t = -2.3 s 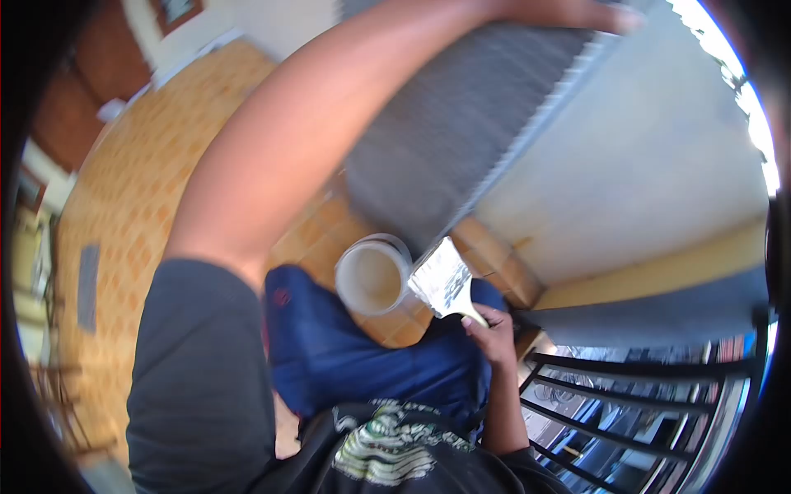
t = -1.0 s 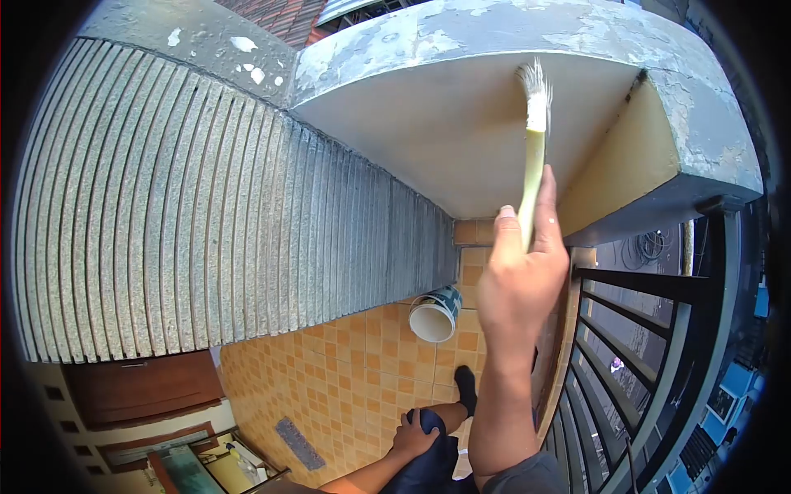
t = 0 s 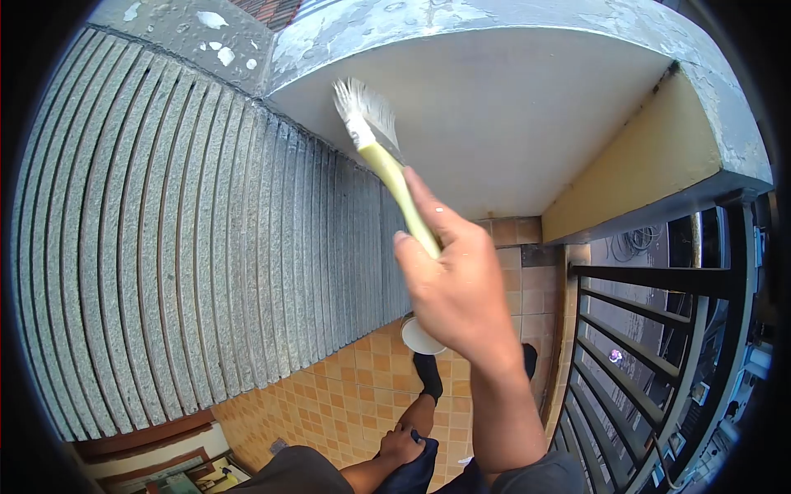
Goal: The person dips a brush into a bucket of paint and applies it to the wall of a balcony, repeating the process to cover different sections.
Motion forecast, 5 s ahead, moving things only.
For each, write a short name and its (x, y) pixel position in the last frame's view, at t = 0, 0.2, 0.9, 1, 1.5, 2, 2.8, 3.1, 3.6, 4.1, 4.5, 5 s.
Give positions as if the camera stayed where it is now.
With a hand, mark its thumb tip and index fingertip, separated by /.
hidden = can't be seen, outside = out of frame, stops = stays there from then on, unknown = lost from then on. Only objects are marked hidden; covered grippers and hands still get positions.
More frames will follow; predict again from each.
wide paintbrush with pale yellow handle: (382, 161) (574, 130) (348, 169) (317, 193) (606, 166) (320, 196) (344, 181) (439, 153) (521, 206) (478, 201) (451, 198) (535, 158)
right hand: (407, 242)/(411, 184) (584, 208)/(586, 158) (361, 253)/(369, 192) (353, 256)/(356, 198) (580, 222)/(607, 184) (358, 252)/(367, 196) (366, 241)/(385, 184) (453, 218)/(450, 173) (502, 227)/(532, 187) (523, 227)/(531, 200) (469, 241)/(477, 205) (514, 216)/(548, 181)

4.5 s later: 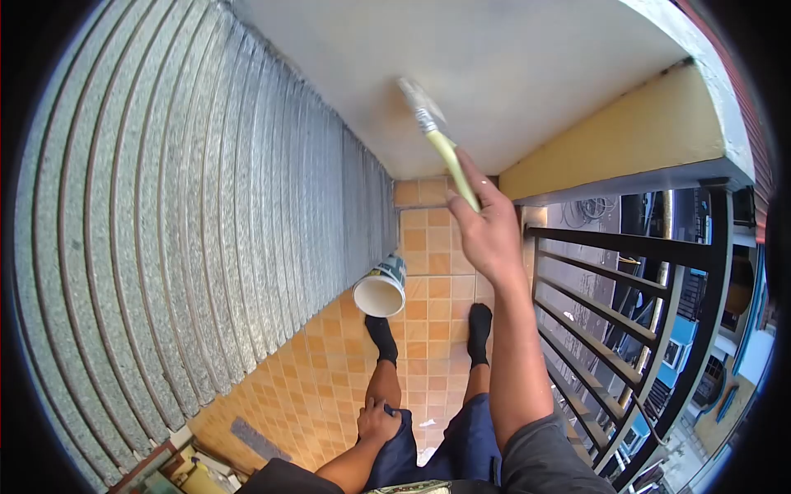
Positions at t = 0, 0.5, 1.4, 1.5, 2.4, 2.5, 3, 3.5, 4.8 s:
wide paintbrush with pale yellow handle: (439, 141) (543, 108) (568, 122) (446, 127) (446, 152) (410, 165) (411, 158) (542, 117) (653, 161)
left hand: (395, 413)/(381, 399) (400, 411)/(384, 397) (396, 409)/(381, 393) (396, 409)/(381, 393) (388, 415)/(375, 399) (384, 414)/(372, 398) (416, 441)/(416, 421) (444, 478)/(444, 469) (362, 461)/(343, 425)
right hand: (459, 189)/(466, 151) (520, 163)/(551, 133) (534, 175)/(554, 145) (437, 181)/(458, 135) (433, 186)/(457, 161) (405, 202)/(421, 175) (406, 195)/(423, 166) (508, 160)/(547, 132) (603, 191)/(624, 151)

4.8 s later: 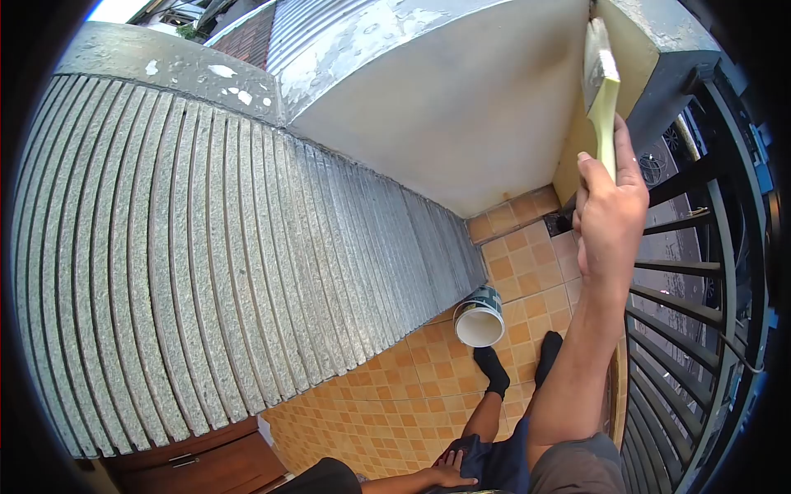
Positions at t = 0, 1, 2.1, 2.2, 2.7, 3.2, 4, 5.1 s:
wide paintbrush with pale yellow handle: (603, 105) (476, 81) (494, 139) (510, 167) (483, 102) (485, 67) (452, 132) (435, 131)
right hand: (572, 153)/(582, 112) (470, 148)/(494, 106) (505, 163)/(500, 172) (514, 175)/(509, 186) (498, 128)/(493, 131) (507, 88)/(493, 95) (500, 184)/(504, 139) (501, 175)/(491, 130)

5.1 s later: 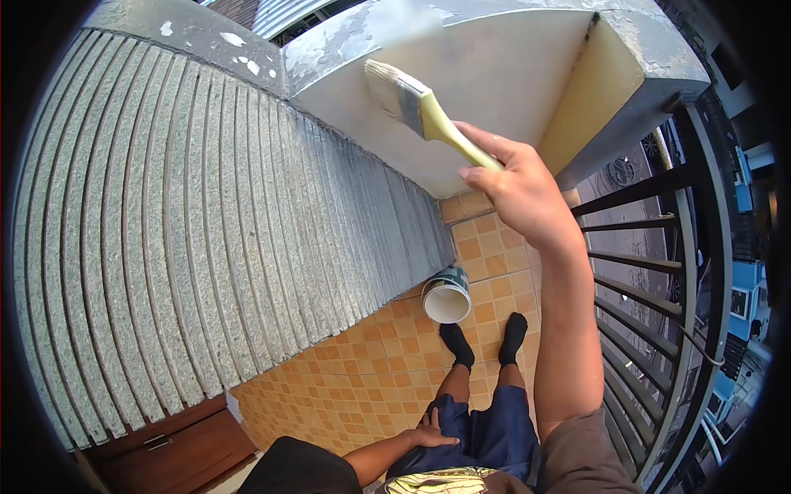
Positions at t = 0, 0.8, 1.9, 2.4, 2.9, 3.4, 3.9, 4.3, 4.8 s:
wide paintbrush with pale yellow handle: (434, 119) (390, 109) (389, 149) (464, 126) (460, 131) (436, 162) (519, 127) (511, 131) (484, 138)
right hand: (489, 163)/(483, 123) (437, 164)/(422, 126) (420, 179)/(425, 158) (478, 153)/(484, 136) (479, 164)/(486, 151) (456, 198)/(459, 178) (513, 160)/(521, 146) (503, 175)/(509, 158) (494, 177)/(503, 156)

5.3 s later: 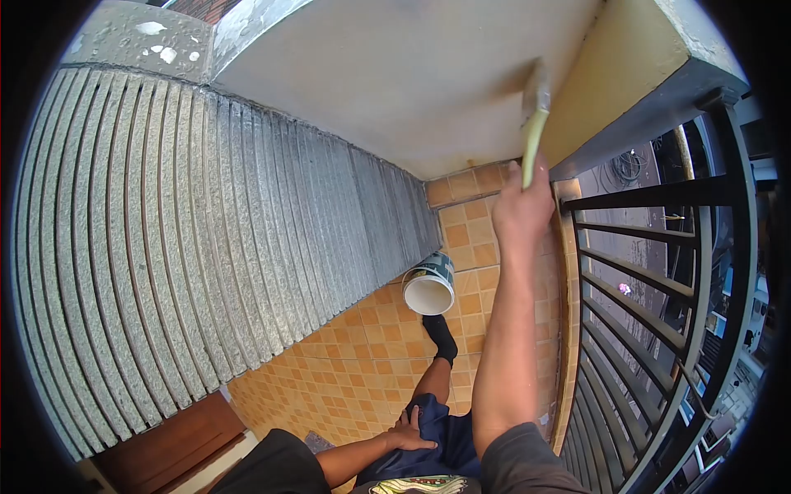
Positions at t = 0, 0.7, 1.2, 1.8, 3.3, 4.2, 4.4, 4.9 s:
wide paintbrush with pale yellow handle: (534, 121) (515, 129) (496, 129) (534, 132) (446, 132) (446, 132) (390, 172) (527, 126)
right hand: (503, 164)/(518, 141) (506, 170)/(516, 149) (501, 153)/(513, 150) (514, 163)/(529, 154) (441, 174)/(452, 149) (435, 169)/(450, 157) (409, 200)/(421, 191) (522, 155)/(533, 157)

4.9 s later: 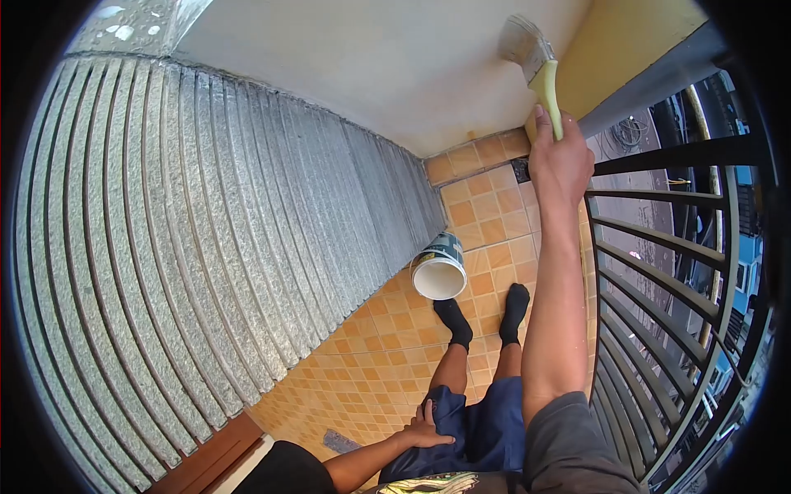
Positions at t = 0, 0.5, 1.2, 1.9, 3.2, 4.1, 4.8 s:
wide paintbrush with pale yellow handle: (544, 80) (439, 85) (543, 58) (401, 109) (471, 57) (608, 38) (525, 17)
right hand: (543, 112)/(552, 115) (441, 129)/(455, 109) (551, 88)/(561, 97) (445, 141)/(455, 132) (488, 117)/(498, 95) (614, 87)/(621, 85) (541, 68)/(549, 53)

